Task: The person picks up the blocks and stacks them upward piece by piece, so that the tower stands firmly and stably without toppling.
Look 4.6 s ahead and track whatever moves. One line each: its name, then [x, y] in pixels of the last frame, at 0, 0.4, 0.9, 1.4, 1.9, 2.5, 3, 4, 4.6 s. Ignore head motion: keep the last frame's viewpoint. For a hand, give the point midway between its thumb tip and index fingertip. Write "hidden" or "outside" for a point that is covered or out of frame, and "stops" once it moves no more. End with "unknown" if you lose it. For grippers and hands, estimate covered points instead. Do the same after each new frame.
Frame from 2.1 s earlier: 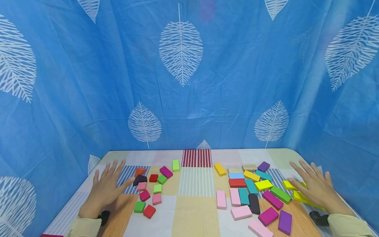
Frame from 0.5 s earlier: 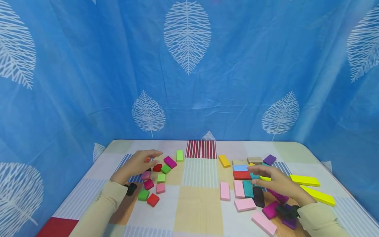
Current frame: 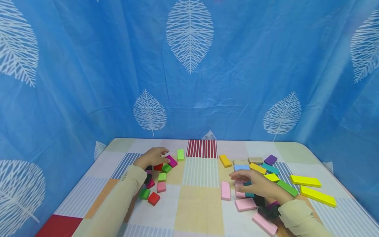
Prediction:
magenta block: [172, 161] [172, 161] [181, 166] [184, 168] [187, 180] [185, 183] stops
light pink block: [226, 190] [226, 190] [222, 189] [215, 187] [205, 186] [195, 185] stops
left hand: [170, 158] [173, 160] [176, 166] [184, 170] [187, 183] [185, 187] [185, 188] [180, 158] [178, 154]
right hand: [234, 183] [230, 190] [224, 193] [216, 191] [208, 190] [199, 188] [198, 188] [239, 181] [244, 190]

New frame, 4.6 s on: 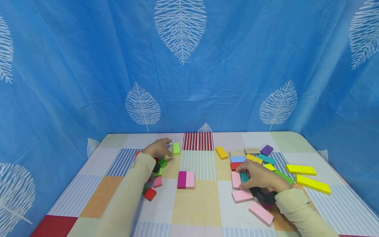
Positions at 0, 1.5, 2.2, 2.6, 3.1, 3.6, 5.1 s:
lime green block: [176, 148] [195, 166] [200, 180] stops
light pink block: [236, 180] [225, 183] [212, 180] [207, 179] stops
light pink block: [242, 196] [242, 196] [242, 196] [242, 196] [242, 196] [242, 196] [218, 169]
left hand: [173, 149] [195, 169] [200, 182] [198, 182] [197, 182] [195, 170] [181, 180]
right hand: [240, 182] [228, 185] [215, 184] [211, 183] [209, 182] [232, 184] [224, 172]

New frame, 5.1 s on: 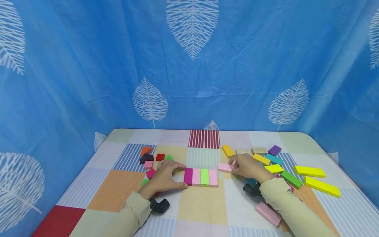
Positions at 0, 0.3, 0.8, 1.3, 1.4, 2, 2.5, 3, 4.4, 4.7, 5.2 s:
light pink block: [226, 168] [214, 164] [199, 163] [193, 164] stops
red rectangular block: [247, 165] [247, 165] [247, 165] [247, 165] [247, 165] [247, 165] [247, 165] [241, 164] [212, 164] [209, 164] [209, 165]
right hand: [231, 171] [221, 166] [205, 165] [199, 166] [200, 166] [206, 162] [238, 162] [247, 167] [220, 166] [217, 166] [215, 166]

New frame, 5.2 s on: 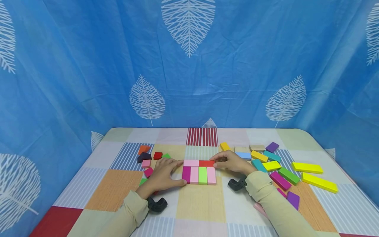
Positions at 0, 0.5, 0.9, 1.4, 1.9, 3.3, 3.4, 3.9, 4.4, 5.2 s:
light pink block: [259, 209] [259, 209] [259, 209] [268, 210] [233, 204] [191, 189] stops
teal block: [250, 174] [250, 174] [250, 174] [250, 174] [250, 174] [250, 174] [250, 174] [250, 174] [246, 177] [239, 181]
right hand: [213, 164] [219, 163] [243, 185] [265, 214] [240, 204] [202, 192] [201, 192] [201, 191] [230, 175] [246, 184]

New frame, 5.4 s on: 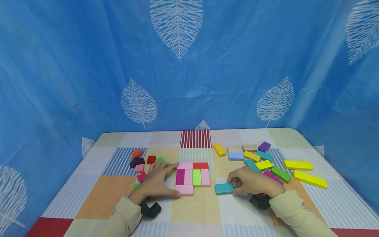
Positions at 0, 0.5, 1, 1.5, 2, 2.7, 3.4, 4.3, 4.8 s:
teal block: [224, 189] [210, 193] [202, 190] stops
orange-yellow block: [219, 150] [219, 150] [219, 150] [219, 150] [218, 150] [218, 152] [209, 158] [187, 175] [184, 175]
right hand: [232, 192] [219, 196] [212, 193] [212, 190] [221, 152] [222, 153] [212, 159] [190, 177] [188, 178]

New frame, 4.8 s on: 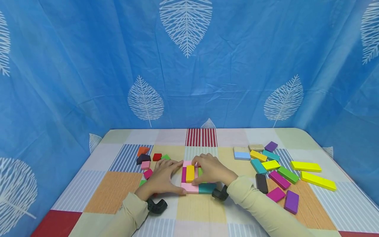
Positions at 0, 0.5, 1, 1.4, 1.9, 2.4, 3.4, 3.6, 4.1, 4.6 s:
light blue block: [242, 155] [242, 155] [240, 156] [238, 158] [229, 165] [214, 170] [208, 174] stops
right hand: [194, 176] [200, 168] [241, 154] [241, 160] [231, 169] [216, 172] [214, 173] [231, 169] [277, 162] [311, 166]

